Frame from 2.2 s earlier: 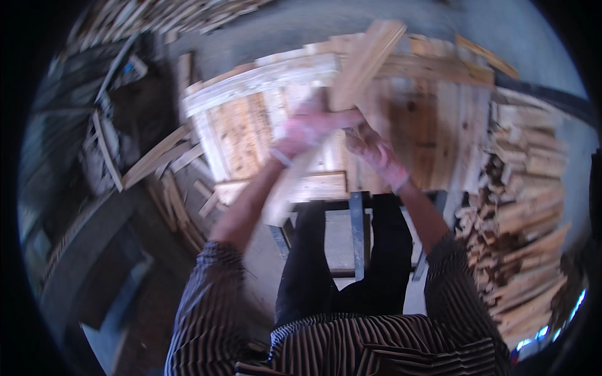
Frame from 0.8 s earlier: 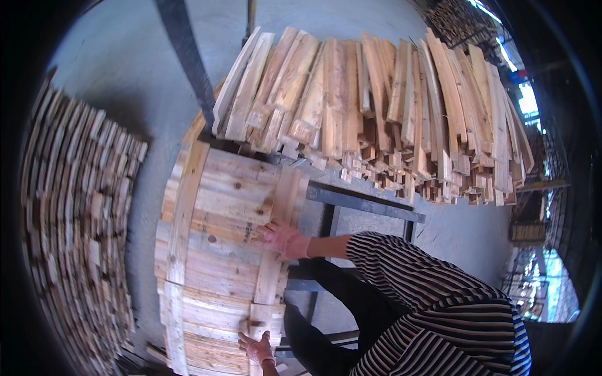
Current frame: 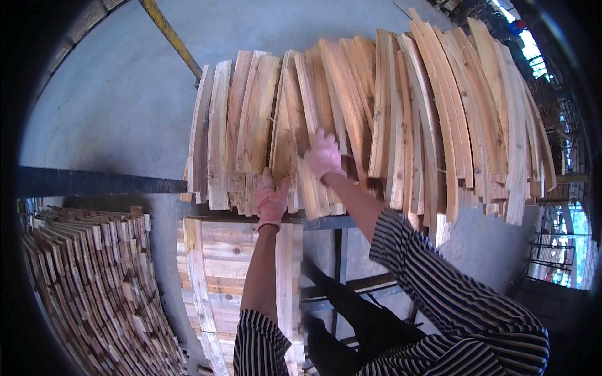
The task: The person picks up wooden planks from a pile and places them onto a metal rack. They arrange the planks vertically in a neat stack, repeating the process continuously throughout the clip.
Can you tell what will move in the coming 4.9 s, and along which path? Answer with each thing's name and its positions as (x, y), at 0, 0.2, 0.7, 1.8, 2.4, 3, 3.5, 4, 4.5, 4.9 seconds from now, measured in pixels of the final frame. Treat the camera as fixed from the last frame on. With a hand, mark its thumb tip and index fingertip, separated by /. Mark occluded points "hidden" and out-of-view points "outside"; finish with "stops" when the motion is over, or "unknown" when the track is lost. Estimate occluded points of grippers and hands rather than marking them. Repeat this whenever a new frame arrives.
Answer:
bunch of pale wooden planks: (296, 136) (301, 129) (293, 145) (224, 369) (215, 368) (251, 368) (255, 375) outside (254, 375) (257, 369)
left hand: (289, 179)/(266, 167) (293, 176)/(268, 172) (286, 212)/(271, 198) outside/(238, 374) (239, 374)/(220, 362) (250, 373)/outside outside outside outside outside
right hand: (308, 152)/(322, 133) (301, 186)/(319, 155) (298, 209)/(321, 172) outside/(244, 358) (245, 375)/(223, 346) (252, 350)/(231, 332) (251, 358)/(234, 348) (244, 354)/(227, 348) (250, 369)/(238, 364) (261, 373)/(246, 362)

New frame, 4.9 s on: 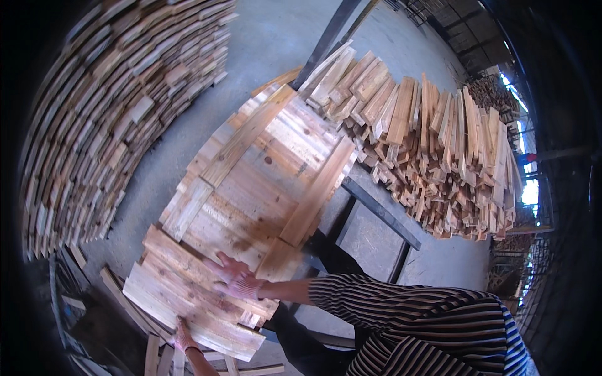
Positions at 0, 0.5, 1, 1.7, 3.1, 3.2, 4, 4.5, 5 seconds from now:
bunch of pale wooden planks: (199, 293) (187, 303) stops
bunch of pale wooden planks: (362, 94) (362, 94) (362, 87) (363, 94) (305, 106) (297, 109) (238, 262) (211, 291) (209, 268)
left hand: (177, 318)/(176, 325) (241, 196)/(218, 193) (359, 93)/(344, 86) (340, 85)/(325, 84) (313, 134)/(295, 130) (297, 138)/(283, 135) (211, 270)/(212, 256) (201, 298)/(204, 289) (190, 277)/(195, 270)
right hand: (217, 288)/(208, 260) (361, 136)/(375, 125) (369, 111)/(378, 104) (379, 114)/(368, 117) (364, 176)/(342, 129) (358, 167)/(333, 120) (260, 268)/(241, 226) (215, 305)/(206, 274) (228, 249)/(220, 222)

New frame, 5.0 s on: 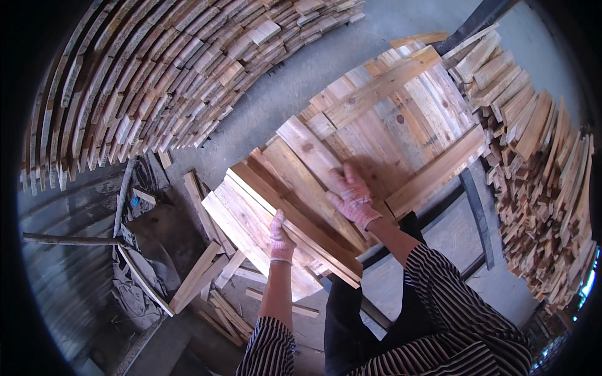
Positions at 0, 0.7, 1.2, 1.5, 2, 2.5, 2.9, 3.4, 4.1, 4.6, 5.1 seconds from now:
bunch of pale wooden planks: (303, 209) (316, 194) (342, 169) (339, 177) (327, 171) stops
small bunch of tan wooden planks: hidden hidden (508, 97) (508, 97) (508, 97) (521, 91) (521, 112) (417, 166) (376, 150) (393, 133) (390, 149)
left hand: (279, 211)/(286, 205) (290, 192)/(303, 189) (340, 216)/(303, 178) (335, 198)/(297, 178) (485, 114)/(476, 117) (518, 110)/(508, 91) (527, 182)/(527, 159) (401, 146)/(395, 146) (383, 170)/(369, 165) (399, 131)/(379, 125) (479, 102)/(472, 90)
right hand: (330, 196)/(330, 167) (340, 198)/(346, 168) (366, 173)/(371, 147) (353, 179)/(356, 150) (478, 138)/(482, 134) (526, 96)/(511, 100) (521, 120)/(508, 115) (435, 180)/(433, 155) (391, 182)/(390, 147) (392, 152)/(391, 130) (489, 110)/(497, 109)

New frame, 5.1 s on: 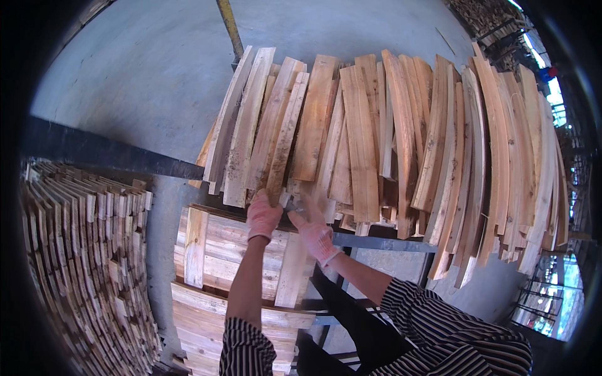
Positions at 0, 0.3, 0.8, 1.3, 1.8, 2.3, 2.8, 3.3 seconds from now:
bunch of bark-speckled wooden planks: (285, 136) (287, 184) (297, 187) (283, 237) (237, 319) (235, 328) (237, 299) (227, 262)
left hand: (281, 204)/(267, 194) (309, 265)/(282, 252) (271, 181)/(245, 161) (327, 335)/(289, 301) (225, 337)/(232, 325) (224, 331)/(230, 317) (217, 320)/(222, 306) (226, 287)/(208, 283)
right hand: (291, 215)/(304, 195) (285, 197)/(279, 200) (329, 257)/(332, 231) (297, 281)/(289, 266) (253, 327)/(240, 297) (244, 349)/(235, 324) (236, 304)/(227, 280) (236, 272)/(224, 252)

